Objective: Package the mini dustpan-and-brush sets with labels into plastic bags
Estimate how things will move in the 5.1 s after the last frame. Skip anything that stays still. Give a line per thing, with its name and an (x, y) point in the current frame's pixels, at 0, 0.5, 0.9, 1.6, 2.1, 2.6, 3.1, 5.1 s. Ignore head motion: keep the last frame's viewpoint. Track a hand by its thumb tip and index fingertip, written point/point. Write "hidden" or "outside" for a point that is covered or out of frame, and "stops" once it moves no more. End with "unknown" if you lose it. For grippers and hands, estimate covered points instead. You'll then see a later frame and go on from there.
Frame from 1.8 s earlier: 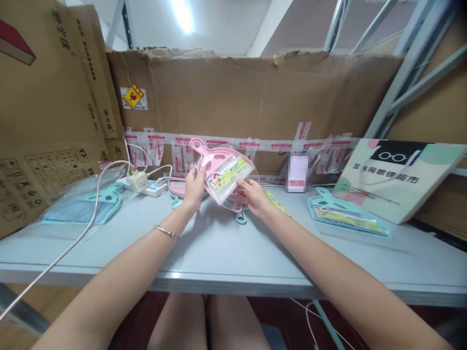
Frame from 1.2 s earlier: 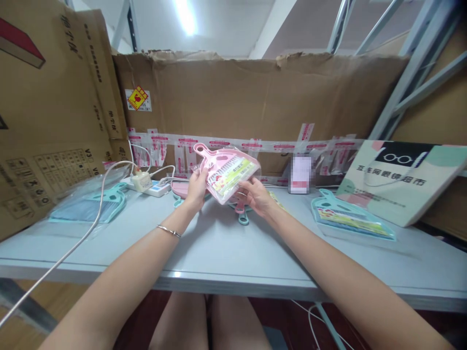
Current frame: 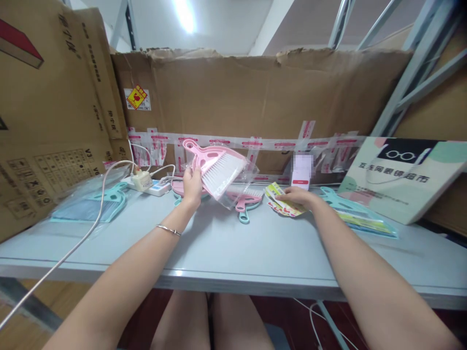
pink mini dustpan: (221, 168) (216, 164) (221, 166) (228, 176) (236, 175) (229, 181) (222, 184) (198, 188)
pink brush with white bristles: (220, 168) (215, 165) (220, 167) (230, 177) (238, 176) (230, 182) (225, 186) (241, 194)
clear plastic bag: (229, 177) (227, 175) (228, 175) (229, 174) (104, 139) (93, 179) stops
right hand: (275, 199)/(281, 197) (272, 188)/(275, 188) (231, 184)/(241, 181) (246, 182)/(246, 174) (252, 181)/(253, 175) (246, 185)/(245, 179) (242, 190)/(236, 183) (261, 184)/(254, 181)

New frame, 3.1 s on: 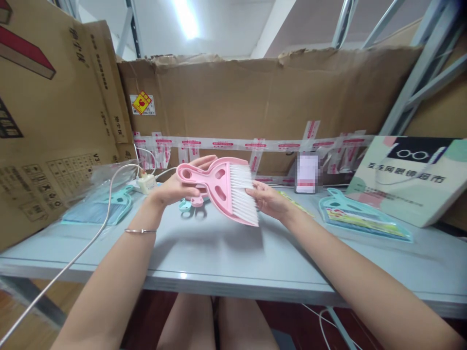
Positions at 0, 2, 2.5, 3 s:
pink mini dustpan: (226, 187) (202, 190) stops
pink brush with white bristles: (229, 189) (245, 196) stops
teal mini dustpan: (358, 214) (358, 214) (343, 191) (331, 172)
teal brush with blue bristles: (355, 211) (355, 211) (342, 188) (331, 169)
yellow-green paper label: (364, 221) (364, 221) (347, 198) (335, 181)
clear plastic bag: (363, 219) (363, 219) (346, 195) (332, 176)
left hand: (201, 192)/(215, 159) (193, 198)/(199, 195) (185, 181)/(196, 171) (201, 170)/(204, 166)
right hand: (246, 192)/(240, 185) (266, 186)/(258, 182) unknown

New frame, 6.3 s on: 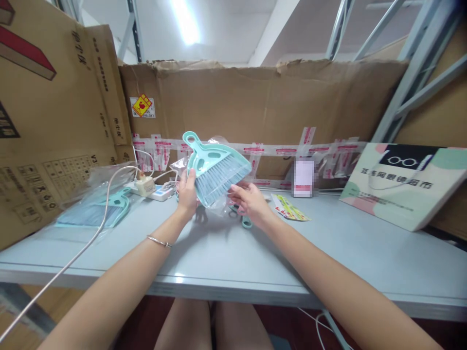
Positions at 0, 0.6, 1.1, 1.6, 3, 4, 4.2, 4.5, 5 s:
teal mini dustpan: (217, 168) (218, 175) (220, 193) (216, 205) (228, 186) (220, 189) (220, 188) (232, 196) (198, 170)
teal brush with blue bristles: (216, 169) (217, 175) (220, 192) (217, 205) (229, 186) (221, 188) (222, 188) (234, 197) (245, 177)
clear plastic bag: (219, 176) (216, 181) (216, 197) (212, 211) hidden (110, 175) stops
right hand: (230, 182)/(237, 184) (234, 185)/(238, 184) (242, 190)/(243, 185) (241, 196)/(238, 188) (250, 183)/(260, 171) (245, 188)/(247, 173) (253, 177)/(254, 166) (228, 192)/(228, 187) (249, 184)/(241, 181)

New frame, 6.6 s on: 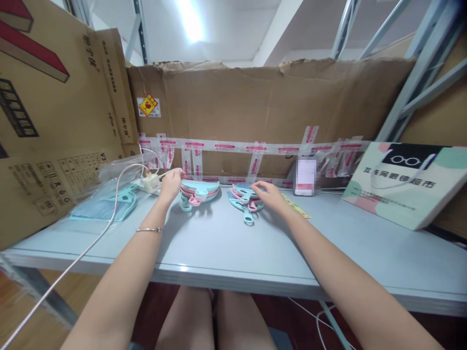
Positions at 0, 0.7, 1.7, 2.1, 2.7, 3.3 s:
teal mini dustpan: (200, 186) (202, 185) (215, 213) (225, 184) (213, 172) (214, 174)
teal brush with blue bristles: (244, 193) (242, 195) (258, 194) (252, 195) (247, 196) (248, 196)
left hand: (179, 170)/(186, 175) (199, 185)/(195, 187) (203, 165)/(209, 159) unknown
right hand: (251, 187)/(250, 191) (250, 195)/(249, 199) (231, 198)/(227, 193) (242, 182)/(244, 179) (264, 203)/(252, 194) (258, 196)/(252, 194)

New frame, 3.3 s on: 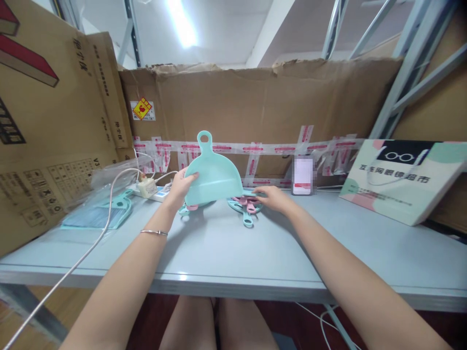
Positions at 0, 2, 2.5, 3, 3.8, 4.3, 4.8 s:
teal mini dustpan: (212, 177) hidden (229, 207) (225, 211) stops
teal brush with blue bristles: (247, 197) (228, 197) (231, 206) (226, 210) (227, 209) stops
yellow-green paper label: (292, 207) (292, 207) (292, 207) (292, 207) (292, 207) (289, 206) (273, 205)
right hand: (257, 197)/(251, 195) (241, 186)/(242, 188) (235, 186)/(241, 182) (229, 194)/(227, 195) (228, 194)/(227, 195) (284, 202)/(295, 199) unknown

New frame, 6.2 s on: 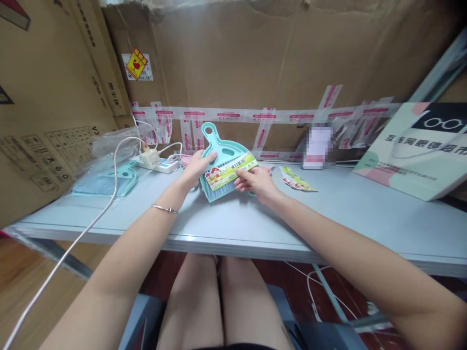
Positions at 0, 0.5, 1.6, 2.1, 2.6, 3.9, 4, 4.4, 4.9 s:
teal mini dustpan: (223, 164) (226, 163) (229, 171) (234, 163) (235, 163) (259, 145) stops
teal brush with blue bristles: (223, 165) (225, 164) (229, 170) (234, 162) (235, 162) (259, 144) stops
yellow-green paper label: (231, 171) (232, 172) (232, 177) (236, 168) (237, 168) (260, 148) stops
clear plastic bag: (114, 145) (114, 145) (114, 145) (116, 144) (118, 144) (195, 170) (196, 171) (191, 171) (204, 166)
left hand: (219, 152)/(215, 155) (228, 170)/(220, 156) (225, 167)/(221, 157) unknown
right hand: (234, 170)/(237, 177) (234, 170)/(236, 179) (238, 175)/(234, 167) (243, 168)/(241, 165) (243, 168)/(242, 166) (267, 150)/(264, 147) stops

